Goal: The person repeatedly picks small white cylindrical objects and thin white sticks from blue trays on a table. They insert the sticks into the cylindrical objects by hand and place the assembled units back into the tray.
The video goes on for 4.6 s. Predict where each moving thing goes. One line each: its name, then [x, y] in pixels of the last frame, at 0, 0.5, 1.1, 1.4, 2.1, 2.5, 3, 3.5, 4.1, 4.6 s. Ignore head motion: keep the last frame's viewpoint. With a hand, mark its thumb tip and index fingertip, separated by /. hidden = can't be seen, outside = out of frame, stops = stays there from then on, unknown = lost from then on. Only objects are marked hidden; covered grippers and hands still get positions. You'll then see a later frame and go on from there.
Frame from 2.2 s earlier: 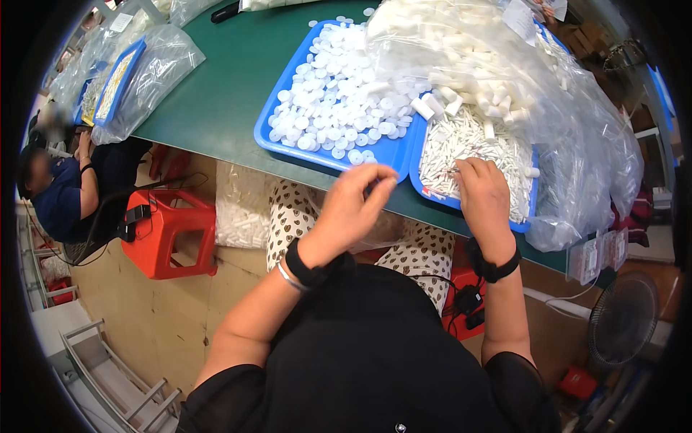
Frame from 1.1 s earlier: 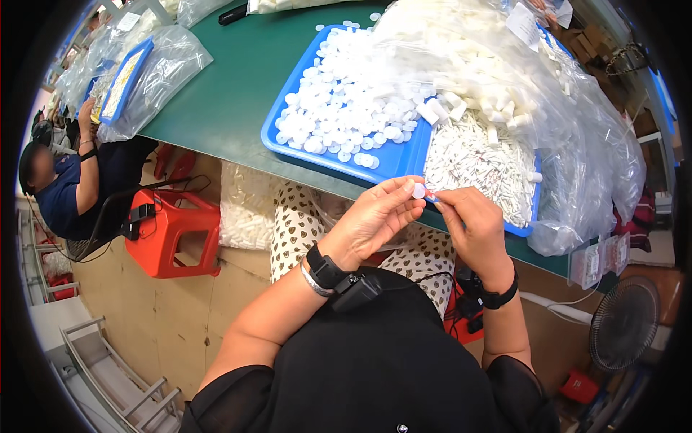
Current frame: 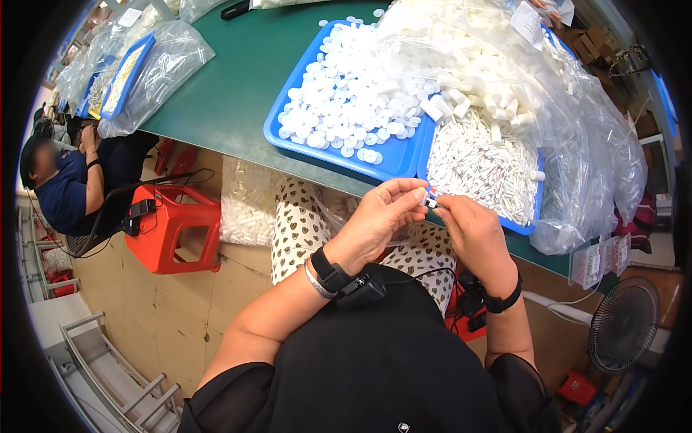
translucent white plastic disc: [423, 196] [422, 199] [409, 191] [406, 188] [419, 190] [416, 190] hidden hidden hidden hidden
thin white stick: [432, 204] [428, 203] [427, 206] [427, 199] [431, 199] [435, 202] [437, 206] [450, 224] [439, 231] hidden
white plastic cylinder: [496, 132] [496, 132] [496, 132] [496, 132] [496, 132] [496, 132] [474, 165] [446, 201] [439, 219] [434, 227]
left hand: [419, 188]/[426, 187] [415, 197]/[429, 198] [401, 185]/[413, 188] [397, 180]/[408, 180] [411, 186]/[421, 180] [412, 186]/[423, 185] [411, 183]/[428, 185] [432, 191]/[442, 190] [431, 198]/[436, 208] [429, 212]/[439, 208]
right hand: [442, 211]/[444, 202] [430, 204]/[429, 214] [455, 185]/[454, 181] [452, 194]/[450, 185] [441, 202]/[439, 197] [451, 181]/[446, 179] [502, 138]/[502, 126] [452, 197]/[443, 192] [444, 213]/[434, 208] [442, 227]/[442, 219]

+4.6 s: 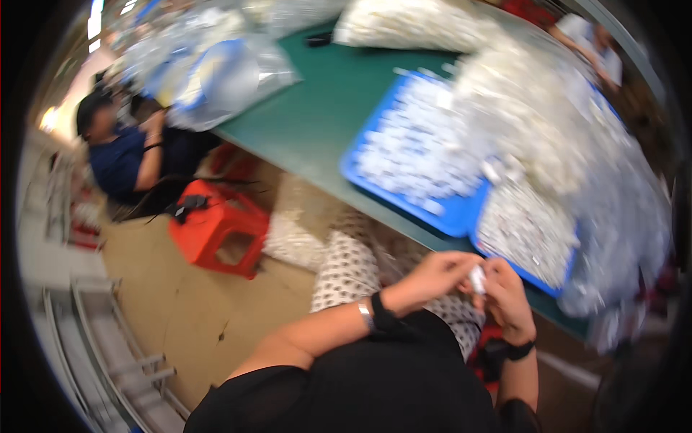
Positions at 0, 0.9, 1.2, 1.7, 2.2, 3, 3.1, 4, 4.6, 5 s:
white plastic cylinder: [477, 278] [473, 278] [463, 261] [463, 261] [466, 262] [460, 259] [461, 261] [466, 274] [453, 272] [455, 266]
small clear gray insert: hidden hidden hidden [585, 244] [480, 270] [476, 265] [475, 265] hidden hidden hidden
left hand: [474, 264]/[483, 262] [470, 270]/[471, 277] [457, 251]/[464, 257] [458, 248]/[466, 254] [466, 251]/[471, 259] [465, 254]/[468, 252] [468, 262]/[472, 255] [459, 257]/[479, 252] [449, 249]/[472, 250] [440, 244]/[467, 243]
right hand: [483, 279]/[485, 272] [580, 256]/[580, 252] [579, 253]/[582, 248] [590, 247]/[590, 241] [484, 287]/[483, 264] [473, 275]/[479, 263] [474, 275]/[480, 263] [459, 278]/[465, 269] [448, 277]/[455, 263] [448, 271]/[454, 259]

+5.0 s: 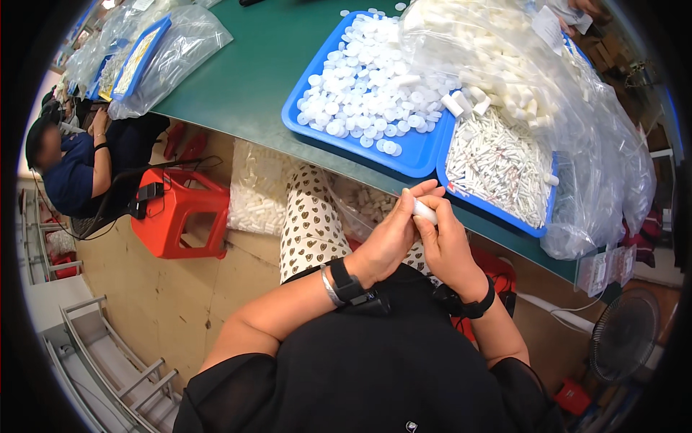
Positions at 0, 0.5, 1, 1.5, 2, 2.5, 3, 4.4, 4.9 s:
white plastic cylinder: [424, 211] [417, 220] [409, 216] [406, 227] [403, 227] hidden hidden hidden hidden
left hand: [403, 187]/[435, 185] [403, 186]/[434, 188] [403, 188]/[432, 191] [406, 203]/[432, 207] [380, 192]/[403, 200] [391, 173]/[393, 171] [413, 129]/[417, 117] [417, 168]/[435, 181] [421, 170]/[438, 183]
right hand: [417, 217]/[421, 203] [430, 206]/[406, 227] [408, 220]/[407, 214] [409, 220]/[402, 231] [399, 232]/[399, 223] [450, 202]/[451, 196] [487, 170]/[489, 168] [466, 202]/[472, 198] [467, 206]/[472, 202]

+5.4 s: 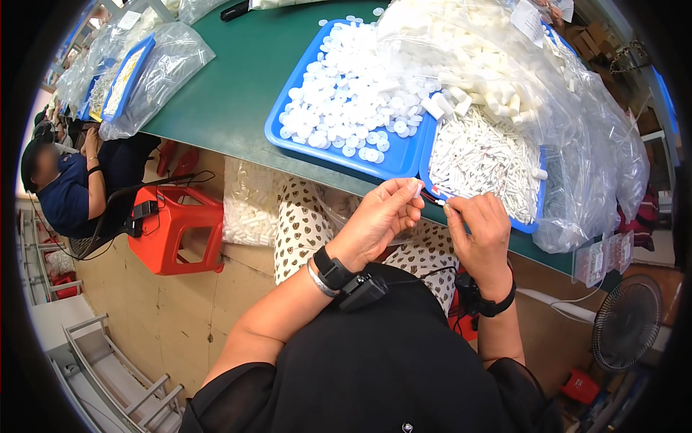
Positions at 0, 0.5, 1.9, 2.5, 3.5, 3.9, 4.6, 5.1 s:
translucent white plastic disc: [417, 188] [426, 198] [402, 174] [414, 183] [406, 169] [417, 190] [413, 208] hidden
thin white stick: [440, 201] [433, 201] [418, 182] [429, 191] [425, 191] [426, 211] [416, 230] [420, 233]
thin white stick: hidden hidden [445, 192] [428, 185] [416, 174] hidden hidden hidden
white plastic cylinder: [432, 107] [432, 107] [432, 107] [432, 107] [438, 157] [433, 193] [432, 213] [434, 221]
left hand: [411, 181]/[422, 188] [419, 195]/[428, 203] [395, 169]/[406, 170] [407, 177]/[416, 172] [399, 166]/[416, 160] [412, 184]/[422, 182] [411, 195]/[422, 205] [423, 206]/[431, 211]
right hand: [452, 209]/[456, 205] [440, 209]/[443, 210] [453, 200]/[457, 195] [443, 195]/[444, 197] [444, 161]/[437, 153] [443, 191]/[427, 184] [436, 215]/[427, 201] [436, 220]/[427, 201]

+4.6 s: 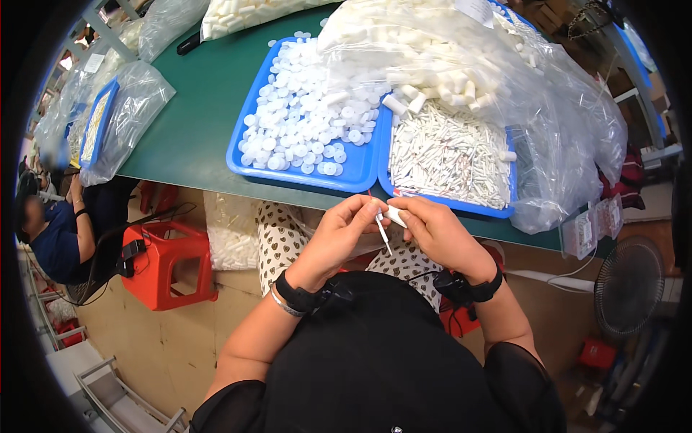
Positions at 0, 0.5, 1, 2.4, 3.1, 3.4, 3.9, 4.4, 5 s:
white plastic cylinder: [397, 216] [400, 223] [398, 226] [389, 220] [375, 209] [376, 209] [386, 230] [385, 221] [373, 222]
small clear gray insert: hidden hidden hidden hidden [468, 157] [400, 215] hidden hidden hidden
left hand: [372, 202]/[386, 210] [386, 211]/[396, 214] [385, 210]/[396, 207] [388, 209]/[401, 217] [370, 198]/[379, 206] [375, 196]/[380, 201] [399, 231]/[405, 200] [372, 204]/[397, 190] [355, 200]/[384, 189]
right hand: [401, 218]/[391, 205] [403, 223]/[392, 204] [405, 223]/[406, 216] [523, 164]/[530, 154] [456, 170]/[463, 154] [408, 221]/[409, 205] [395, 234]/[391, 223] [385, 228]/[387, 213] [373, 228]/[375, 213]

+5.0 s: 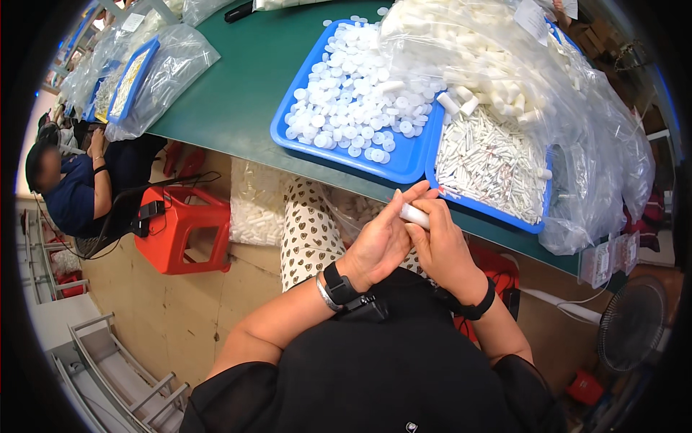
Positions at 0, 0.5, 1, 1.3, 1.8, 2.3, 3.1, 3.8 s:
white plastic cylinder: [415, 215] [416, 213] [412, 221] [408, 227] [412, 225] [408, 223] [391, 225] hidden
left hand: [399, 191]/[428, 184] [395, 194]/[423, 189] [390, 190]/[422, 189] [395, 197]/[426, 196] [391, 196]/[428, 195] [381, 195]/[418, 192] [371, 204]/[381, 207] [384, 155]/[380, 149]
right hand: [413, 222]/[417, 207] [412, 218]/[410, 214] [425, 208]/[401, 228] [417, 213]/[399, 232] [420, 210]/[405, 235] [418, 209]/[399, 234] [388, 235]/[393, 218] [473, 171]/[477, 166]

